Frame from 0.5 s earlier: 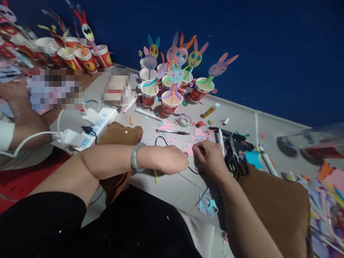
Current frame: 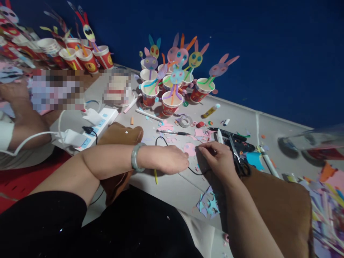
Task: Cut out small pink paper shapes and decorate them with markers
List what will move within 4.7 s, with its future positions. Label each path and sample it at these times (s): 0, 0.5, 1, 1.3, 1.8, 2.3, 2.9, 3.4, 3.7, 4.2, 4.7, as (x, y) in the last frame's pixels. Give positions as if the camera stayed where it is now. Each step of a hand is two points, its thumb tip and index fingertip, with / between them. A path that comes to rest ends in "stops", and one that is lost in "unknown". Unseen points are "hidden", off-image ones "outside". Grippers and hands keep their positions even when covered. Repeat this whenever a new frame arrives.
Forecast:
yellow glue stick with white tip: (211, 111) (211, 111) (211, 111) (211, 111) (211, 111) (211, 111) (211, 111) (211, 111) (209, 111) (221, 135) (216, 141)
left hand: (175, 163)/(176, 168) (176, 163)/(177, 168) (175, 163)/(176, 168) (176, 163)/(178, 168) (176, 163)/(178, 168) (175, 163)/(177, 168) (174, 163)/(175, 168) (172, 162)/(174, 167) (173, 162)/(174, 168) (197, 155)/(197, 155) (205, 158)/(204, 159)
right hand: (201, 146)/(200, 148) (194, 147)/(195, 150) (223, 142)/(223, 142) (200, 150)/(195, 149) (208, 155)/(200, 157) (210, 160)/(199, 160) (206, 155)/(204, 156) (207, 116)/(220, 108) (208, 111)/(212, 112) (216, 134)/(220, 135) (215, 143)/(229, 135)

